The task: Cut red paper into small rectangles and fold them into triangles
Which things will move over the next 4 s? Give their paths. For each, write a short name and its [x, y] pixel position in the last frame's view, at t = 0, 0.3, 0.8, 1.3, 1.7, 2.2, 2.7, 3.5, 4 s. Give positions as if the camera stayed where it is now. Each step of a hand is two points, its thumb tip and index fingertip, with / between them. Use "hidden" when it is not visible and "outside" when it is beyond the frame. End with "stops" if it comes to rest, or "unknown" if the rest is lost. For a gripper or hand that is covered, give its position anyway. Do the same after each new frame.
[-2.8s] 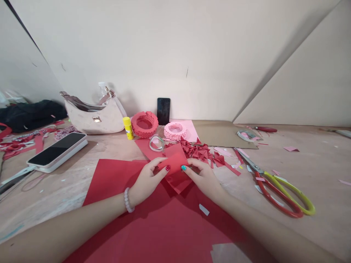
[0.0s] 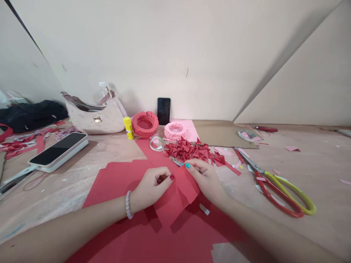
green utility knife: [177, 161] [177, 161] [177, 161] [177, 161] [177, 161] [177, 161] [177, 161] [214, 199] [213, 189]
creased red paper sheet: [174, 196] [174, 192] [172, 188] [176, 173] [174, 197] [173, 191] [179, 187] [183, 188] [182, 184]
left hand: [172, 177]/[167, 185] [170, 173]/[165, 182] [169, 170]/[166, 179] [175, 188]/[183, 170] [170, 175]/[176, 166] [171, 175]/[178, 167] [173, 192]/[177, 178] [183, 210]/[183, 175] [181, 205]/[181, 173]
right hand: [186, 165]/[182, 168] [185, 165]/[182, 166] [187, 167]/[181, 168] [187, 170]/[180, 170] [185, 171]/[179, 173] [188, 170]/[187, 172] [185, 174]/[184, 170] [226, 209]/[221, 196] [219, 192]/[218, 188]

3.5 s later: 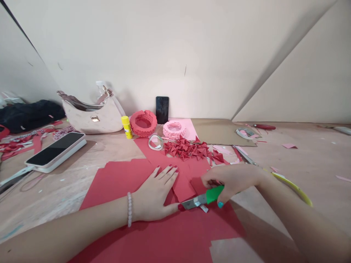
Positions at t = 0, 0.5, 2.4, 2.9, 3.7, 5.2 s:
green utility knife: [211, 195] [210, 185] hidden [210, 187] [210, 184] [201, 176]
right hand: [223, 205]/[218, 192] [217, 189]/[216, 185] unknown

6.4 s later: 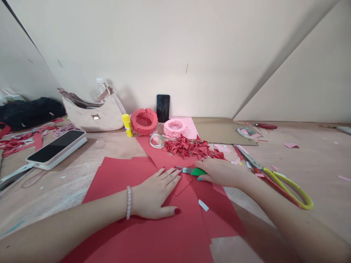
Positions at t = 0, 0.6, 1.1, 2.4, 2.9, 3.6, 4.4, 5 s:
small red paper rectangle: hidden [178, 179] [164, 163] [179, 183] [180, 188] [184, 190] stops
right hand: [202, 176]/[200, 173] [202, 170]/[204, 169] [191, 177]/[189, 169] [185, 168]/[186, 168] [182, 172]/[181, 170] [179, 173]/[179, 172] [178, 175]/[179, 173] [180, 172]/[180, 177]

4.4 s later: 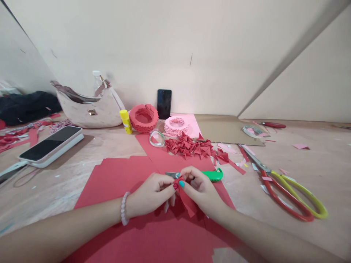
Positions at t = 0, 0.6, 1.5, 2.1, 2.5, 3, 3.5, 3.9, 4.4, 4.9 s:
small red paper rectangle: [187, 199] [186, 198] [184, 200] [185, 200] [180, 186] [180, 174] [180, 192] [178, 190] [180, 198] [182, 190]
left hand: [177, 186]/[174, 200] [175, 188]/[170, 205] [172, 191]/[165, 200] [176, 189]/[170, 207] [174, 180]/[169, 198] [168, 170]/[164, 187] [173, 176]/[168, 192] [177, 181]/[174, 200] [173, 188]/[169, 200] [175, 174]/[169, 188]
right hand: [179, 180]/[180, 178] [182, 177]/[181, 183] [182, 186]/[179, 190] [184, 186]/[180, 190] [190, 185]/[187, 189] [197, 178]/[196, 180] [186, 187]/[182, 186] [184, 185]/[184, 189] [186, 193]/[178, 188] [188, 180]/[184, 177]

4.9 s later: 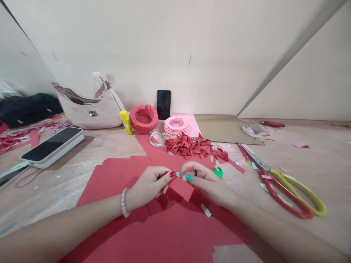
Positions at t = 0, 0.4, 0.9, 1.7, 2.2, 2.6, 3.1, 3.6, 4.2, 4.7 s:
small red paper rectangle: [182, 188] [182, 193] [181, 190] [181, 191] [181, 187] [179, 184] [181, 185] [180, 184] [180, 195] [182, 191]
left hand: [174, 173]/[169, 187] [180, 179]/[176, 194] [174, 194]/[188, 196] [180, 189]/[182, 203] [178, 184]/[180, 201] [179, 181]/[181, 196] [175, 186]/[176, 200] [176, 177]/[175, 189] [182, 189]/[174, 202] [181, 183]/[171, 196]
right hand: [188, 179]/[183, 175] [183, 186]/[182, 184] [183, 180]/[181, 181] [183, 182]/[181, 185] [182, 177]/[184, 184] [181, 177]/[182, 178] [182, 182]/[182, 183] [185, 182]/[184, 187] [186, 192]/[189, 190] [185, 186]/[189, 184]

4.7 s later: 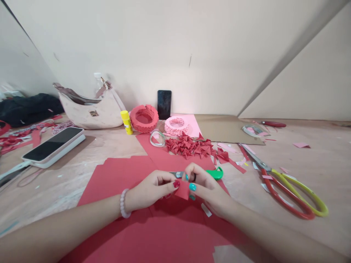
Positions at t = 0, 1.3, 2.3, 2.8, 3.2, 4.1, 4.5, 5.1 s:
small red paper rectangle: [182, 190] [181, 183] [179, 202] [179, 208] [178, 213] [177, 208] [181, 182] [182, 183]
left hand: [182, 182]/[171, 195] [175, 181]/[171, 198] [181, 186]/[172, 201] [180, 195]/[173, 203] [169, 202]/[172, 209] [175, 196]/[170, 203] [180, 192]/[174, 204] [182, 186]/[175, 203]
right hand: [186, 185]/[189, 183] [182, 178]/[183, 181] [180, 198]/[182, 185] [180, 205]/[185, 191] [178, 211]/[184, 197] [179, 205]/[184, 195] [183, 177]/[193, 177] [182, 182]/[192, 179]

